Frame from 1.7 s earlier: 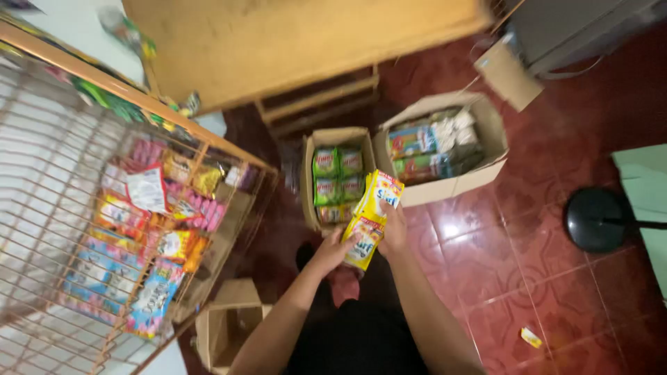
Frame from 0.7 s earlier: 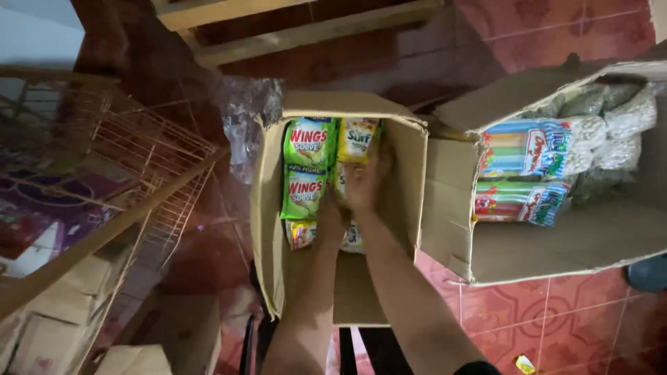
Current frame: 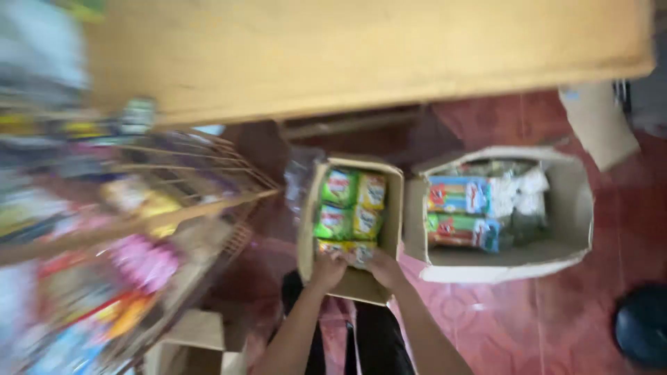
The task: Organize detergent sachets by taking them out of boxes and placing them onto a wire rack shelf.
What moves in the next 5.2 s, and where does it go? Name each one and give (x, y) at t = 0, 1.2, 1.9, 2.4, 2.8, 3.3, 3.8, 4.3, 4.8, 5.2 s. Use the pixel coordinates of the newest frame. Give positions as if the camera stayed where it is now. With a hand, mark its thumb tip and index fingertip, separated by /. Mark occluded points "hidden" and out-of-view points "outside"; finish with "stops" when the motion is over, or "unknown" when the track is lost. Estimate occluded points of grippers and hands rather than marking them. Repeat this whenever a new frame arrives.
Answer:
pink and yellow Surf twin sachet: hidden (70, 225) (94, 213) (103, 218) (93, 238) (101, 237) (120, 225) (114, 215) (183, 257) (265, 302)
left hand: (347, 259)/(345, 258) (105, 299)/(38, 288) (64, 307)/(48, 288) (77, 300)/(73, 291) (74, 302)/(64, 296) (63, 303)/(55, 297) (91, 274)/(89, 260) (92, 277)/(89, 268) (112, 324)/(117, 319) outside/(217, 371)
right hand: (367, 261)/(365, 256) outside (36, 291)/(49, 239) (14, 279)/(21, 267) outside outside outside outside/(9, 256) (147, 283)/(155, 271) (225, 329)/(222, 294)

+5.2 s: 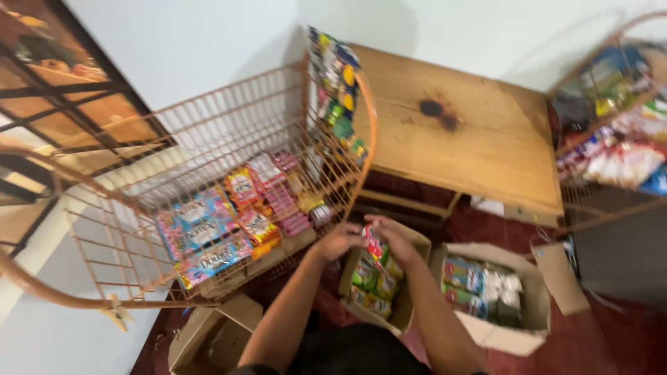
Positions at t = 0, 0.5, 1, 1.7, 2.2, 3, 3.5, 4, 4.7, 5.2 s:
pink and yellow Surf twin sachet: (372, 244) (386, 291) (412, 286) (416, 276) (413, 265) (392, 273) (386, 270) (393, 271) (391, 253) (391, 253)
left hand: (366, 243)/(367, 243) (390, 288)/(377, 277) (386, 269)/(384, 281) (411, 233)/(412, 236) (417, 233)/(417, 229) (398, 251)/(400, 250) (393, 253)/(391, 249) (395, 249)/(392, 243) (403, 262)/(402, 258) (393, 218)/(389, 222)
right hand: (375, 228)/(368, 221) (400, 279)/(395, 284) (419, 272)/(414, 273) (434, 304)/(427, 294) (418, 294)/(417, 289) unknown

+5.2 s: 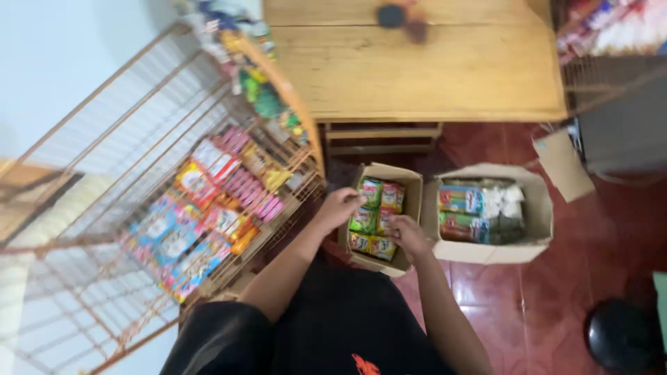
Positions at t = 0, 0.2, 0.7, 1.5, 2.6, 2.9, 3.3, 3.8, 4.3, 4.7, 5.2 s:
pink and orange Surf sachets: (226, 220) (226, 220) (226, 220) (197, 184) (241, 180) (240, 187) (260, 180) (234, 184) (224, 173) (250, 175) (335, 195)
pink and orange Surf sachets: (196, 182) (196, 182) (196, 182) (196, 182) (196, 182) (196, 182) (196, 182) (188, 161) (184, 160) (228, 184) (316, 210)
left hand: (365, 199)/(362, 200) (300, 207)/(302, 209) (205, 228)/(200, 232) (183, 188)/(190, 187) (188, 205)/(190, 207) (222, 201)/(218, 199) (193, 187)/(196, 183) (159, 180)/(174, 175) (159, 171)/(171, 171) (215, 186)/(219, 193) (305, 205)/(300, 196)
right hand: (392, 219)/(390, 219) (343, 219)/(340, 218) (260, 215)/(261, 216) (206, 193)/(206, 187) (237, 171)/(238, 167) (236, 176)/(233, 173) (261, 170)/(259, 167) (225, 169)/(223, 163) (218, 161)/(214, 163) (249, 162)/(246, 158) (341, 185)/(331, 181)

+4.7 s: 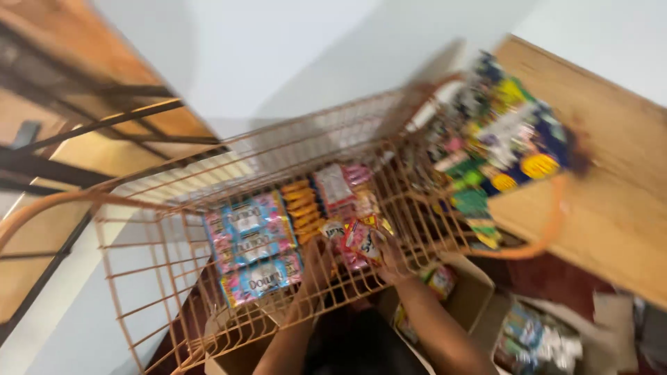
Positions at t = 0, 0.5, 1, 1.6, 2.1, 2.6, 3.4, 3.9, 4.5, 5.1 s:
pink and orange Surf sachets: (364, 240) (456, 324) outside outside outside outside (443, 369) (454, 355) (464, 374) outside
pink and orange Surf sachets: (333, 232) (410, 313) (493, 359) outside outside outside (463, 342) (495, 332) (482, 374) (498, 367)
left hand: (334, 240)/(333, 247) (418, 317)/(416, 304) (508, 371)/(500, 362) outside outside outside (458, 341)/(461, 333) (468, 313)/(478, 306) (475, 364)/(470, 374) (496, 361)/(496, 351)
right hand: (378, 235)/(373, 227) (473, 325)/(460, 310) outside outside outside outside (461, 369)/(458, 362) (470, 364)/(470, 361) outside outside

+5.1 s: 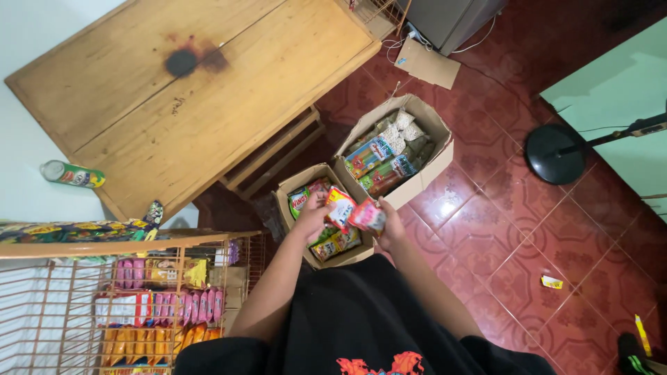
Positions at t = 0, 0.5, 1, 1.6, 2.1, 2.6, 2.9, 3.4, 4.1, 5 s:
pink and orange Surf sachets: (367, 217) (362, 216) (354, 236) (345, 259) (331, 246) (333, 249) (330, 245) (335, 237) (337, 232) (305, 197)
pink and orange Surf sachets: (340, 206) (345, 196) (350, 204) (336, 207) (326, 198) (322, 198) (321, 187) (327, 192) (327, 192) hidden
left hand: (335, 205)/(331, 199) (327, 200)/(324, 192) (353, 199)/(353, 196) (325, 201)/(327, 204) (321, 188)/(318, 189) (318, 176)/(320, 174) (310, 183)/(310, 178) (323, 209)/(326, 212) (325, 207)/(320, 205) (306, 217)/(308, 223)
right hand: (380, 198)/(367, 204) (363, 197)/(362, 198) (360, 200)/(358, 193) (344, 215)/(339, 212) (329, 209)/(334, 209) (327, 210)/(335, 213) (330, 208)/(331, 209) (340, 204)/(332, 202) (345, 220)/(343, 219) (335, 214)/(324, 217)

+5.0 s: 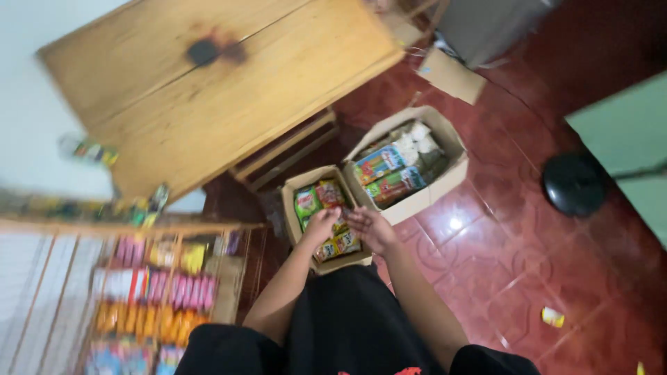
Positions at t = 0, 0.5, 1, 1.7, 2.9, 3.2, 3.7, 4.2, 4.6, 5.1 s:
stack of red and white Surf sachets: (120, 283) (120, 283) (120, 283) (150, 252) (339, 246) (348, 237) (350, 225) (360, 213) (354, 229) (357, 231)
left hand: (340, 209)/(339, 216) (264, 263)/(268, 264) (198, 310)/(202, 310) (137, 285)/(140, 280) (331, 240)/(339, 238) (348, 227)/(346, 220) (346, 204)/(342, 205) (362, 204)/(357, 197) (355, 228)/(363, 225) (358, 234)/(356, 231)
right hand: (365, 211)/(355, 212) (307, 232)/(308, 255) (241, 276)/(240, 282) (161, 261)/(161, 249) (349, 252)/(346, 236) (356, 250)/(357, 234) (370, 238)/(365, 230) (376, 222)/(370, 213) (370, 240)/(368, 229) (368, 236)/(367, 226)

